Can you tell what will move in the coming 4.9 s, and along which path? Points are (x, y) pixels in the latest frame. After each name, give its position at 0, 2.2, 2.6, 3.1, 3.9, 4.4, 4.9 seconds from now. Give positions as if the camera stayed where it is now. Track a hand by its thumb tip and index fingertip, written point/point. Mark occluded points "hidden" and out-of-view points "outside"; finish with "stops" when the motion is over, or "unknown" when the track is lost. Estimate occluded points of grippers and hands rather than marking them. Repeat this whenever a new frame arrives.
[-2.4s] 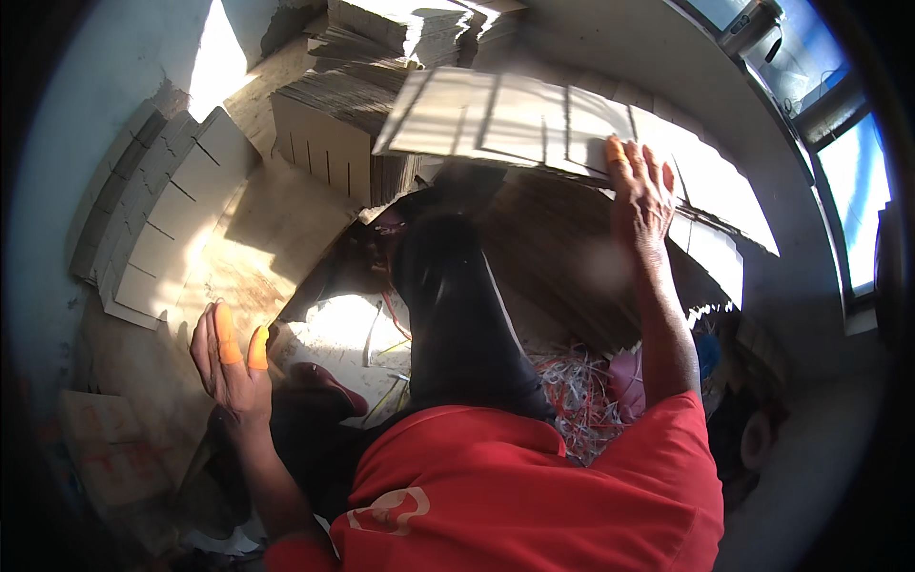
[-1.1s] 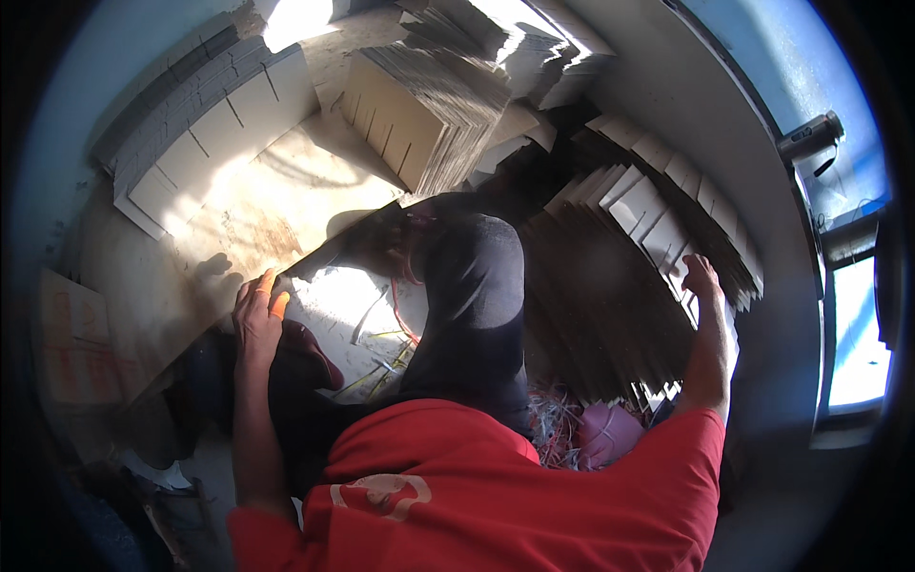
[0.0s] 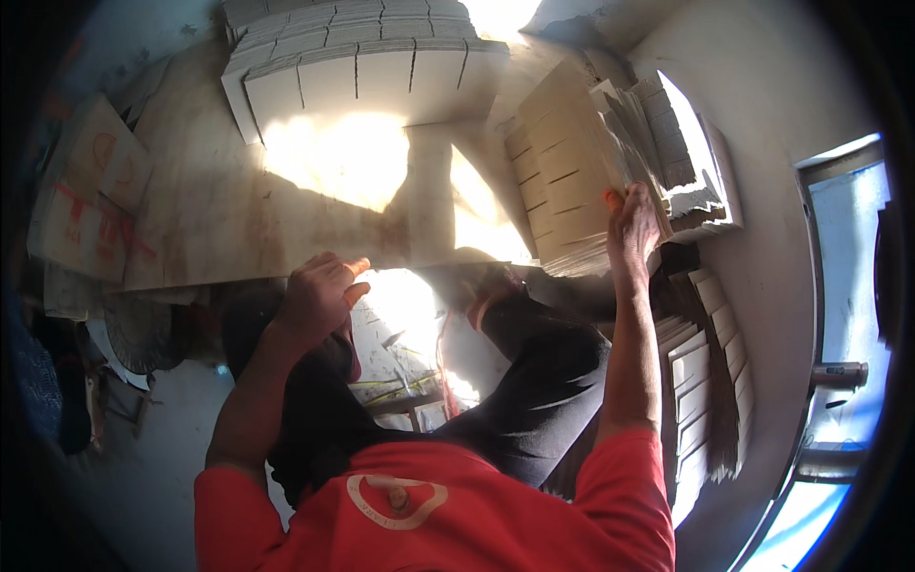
short slotted cardboard sheet: (565, 164) (549, 75) (525, 81) (513, 88) (523, 66) stops
long slotted cardboard strip: (375, 86) (400, 143) (394, 145) (404, 156) (438, 178) (441, 178) (443, 184)
long slotted cardboard strip: hidden (380, 72) (380, 72) (380, 72) (366, 85) (364, 83) (366, 103)
left hand: (364, 284)/(365, 261) (436, 125)/(435, 128) (461, 134)/(456, 140) (458, 164)/(458, 162) (415, 65)/(427, 46) (425, 58)/(427, 54) (434, 81)/(436, 82)
right hand: (618, 192)/(636, 194) (577, 139)/(602, 110) (545, 147)/(568, 113) (518, 158)/(544, 118) (528, 155)/(558, 109) (536, 153)/(567, 106) (536, 161)/(563, 107)

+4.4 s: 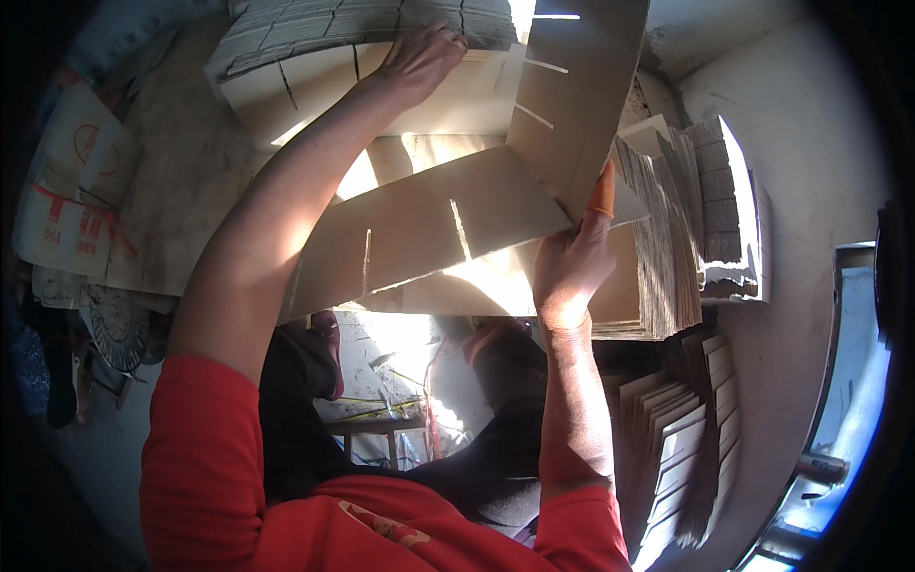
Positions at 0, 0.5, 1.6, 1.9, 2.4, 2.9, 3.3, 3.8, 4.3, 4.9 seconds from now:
short slotted cardboard sheet: (575, 97) (567, 102) (539, 113) (547, 107) (553, 105) (551, 109) (545, 121) (536, 121) (547, 115) (550, 114)
long slotted cardboard strip: (443, 219) (445, 225) (436, 239) (440, 242) (447, 257) (449, 265) (445, 249) (436, 249) (442, 260) (445, 269)
long slotted cardboard strip: (365, 86) (362, 114) (436, 198) (443, 196) (453, 203) (455, 211) (451, 211) (439, 210) (449, 207) (450, 215)
long slotted cardboard strip: hidden (344, 73) (344, 73) (357, 85) (361, 88) (357, 112) (366, 127) (405, 140) (440, 149) (440, 154)
long slotted cardboard strip: hidden hidden hidden hidden hidden (350, 76) (350, 76) (350, 76) (363, 86) (355, 98)
left hand: (444, 59)/(447, 55) (451, 90)/(453, 91) (480, 123)/(470, 92) (438, 61)/(448, 39) (446, 56)/(450, 57) (443, 83)/(453, 81) (470, 109)/(473, 104) (490, 109)/(472, 79) (441, 58)/(451, 40) (452, 67)/(450, 68)
right hand: (565, 210)/(616, 160) (562, 218)/(611, 159) (549, 239)/(598, 180) (555, 235)/(602, 174) (561, 241)/(614, 176) (565, 246)/(614, 179) (555, 246)/(598, 179) (544, 246)/(587, 183) (552, 249)/(597, 179) (556, 254)/(600, 185)

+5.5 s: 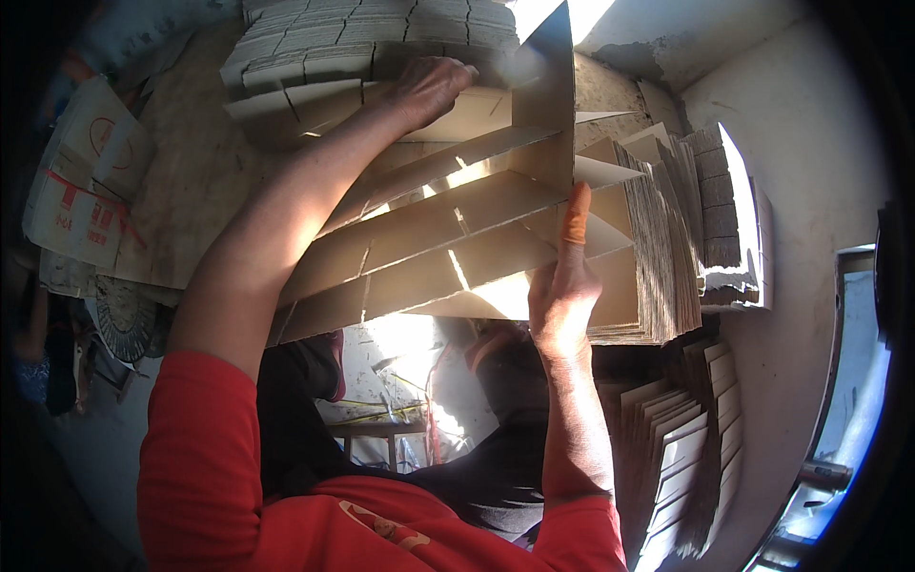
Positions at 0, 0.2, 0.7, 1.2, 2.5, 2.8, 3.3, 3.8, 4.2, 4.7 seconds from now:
short slotted cardboard sheet: (545, 122) (544, 123) (542, 122) (522, 141) (505, 191) (505, 206) (502, 231) stops
long slotted cardboard strip: (443, 272) (444, 272) (440, 273) (436, 273) (400, 299) (369, 304) (355, 311) stops
long slotted cardboard strip: (449, 217) (449, 218) (445, 218) (438, 226) (400, 256) (370, 254) (342, 257) stops
long slotted cardboard strip: (443, 163) (443, 163) (440, 162) (432, 184) (405, 197) (379, 182) (355, 174) stops
long slotted cardboard strip: (366, 107) (367, 107) (363, 107) (363, 105) (391, 142) (370, 132) (369, 131) (275, 202) stops
short slotted cardboard sheet: (613, 269) (613, 269) (613, 269) (613, 269) (613, 269) (613, 269) (595, 251) (638, 211) (568, 226) (498, 237)
left hand: (448, 85)/(459, 83) (448, 86)/(457, 85) (445, 86)/(455, 81) (444, 93)/(448, 89) (366, 175)/(375, 132) (293, 164)/(310, 153) (273, 115)/(274, 108) (295, 183)/(293, 139) (350, 266)/(359, 256) (350, 258)/(360, 253)
right hand: (562, 265)/(589, 190) (558, 263)/(588, 189) (554, 264)/(583, 193) (550, 262)/(571, 188) (550, 262)/(540, 200) (552, 263)/(555, 210) (618, 292)/(644, 271) (660, 278)/(675, 281) (673, 265)/(706, 210) (616, 261)/(649, 198)

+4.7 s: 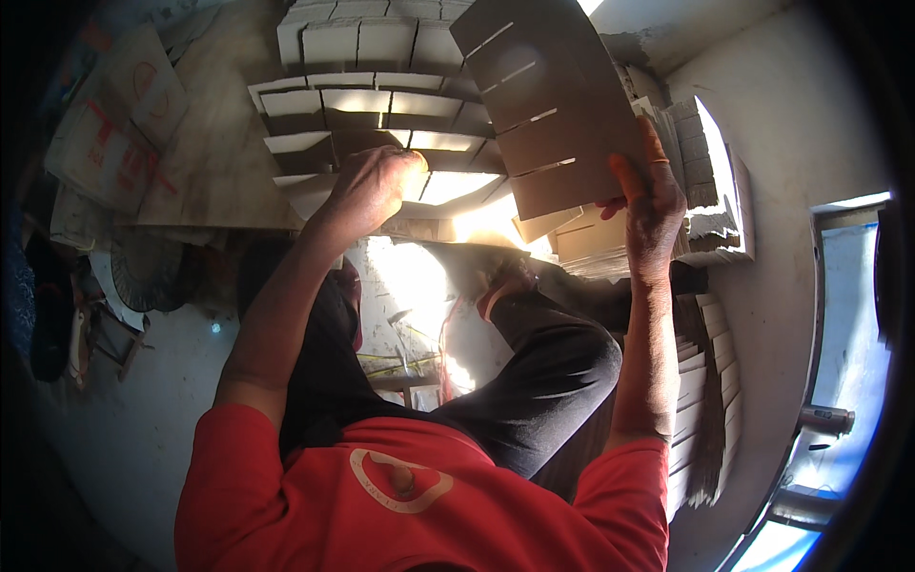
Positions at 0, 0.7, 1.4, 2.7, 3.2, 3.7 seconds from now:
short slotted cardboard sheet: (555, 107) (534, 100) (497, 121) (469, 146) (473, 154) (473, 154)
short slotted cardboard sheet: (589, 233) (589, 233) (589, 233) (589, 233) (596, 187) (645, 136)
left hand: (403, 177)/(412, 172) (407, 177)/(415, 168) (391, 97)/(396, 81) (388, 108)/(401, 91) (364, 151)/(364, 119) (367, 175)/(361, 144)
right hand: (617, 164)/(636, 122) (592, 155)/(610, 114) (565, 174)/(576, 128) (514, 162)/(513, 149) (612, 218)/(635, 202) (670, 190)/(681, 188)

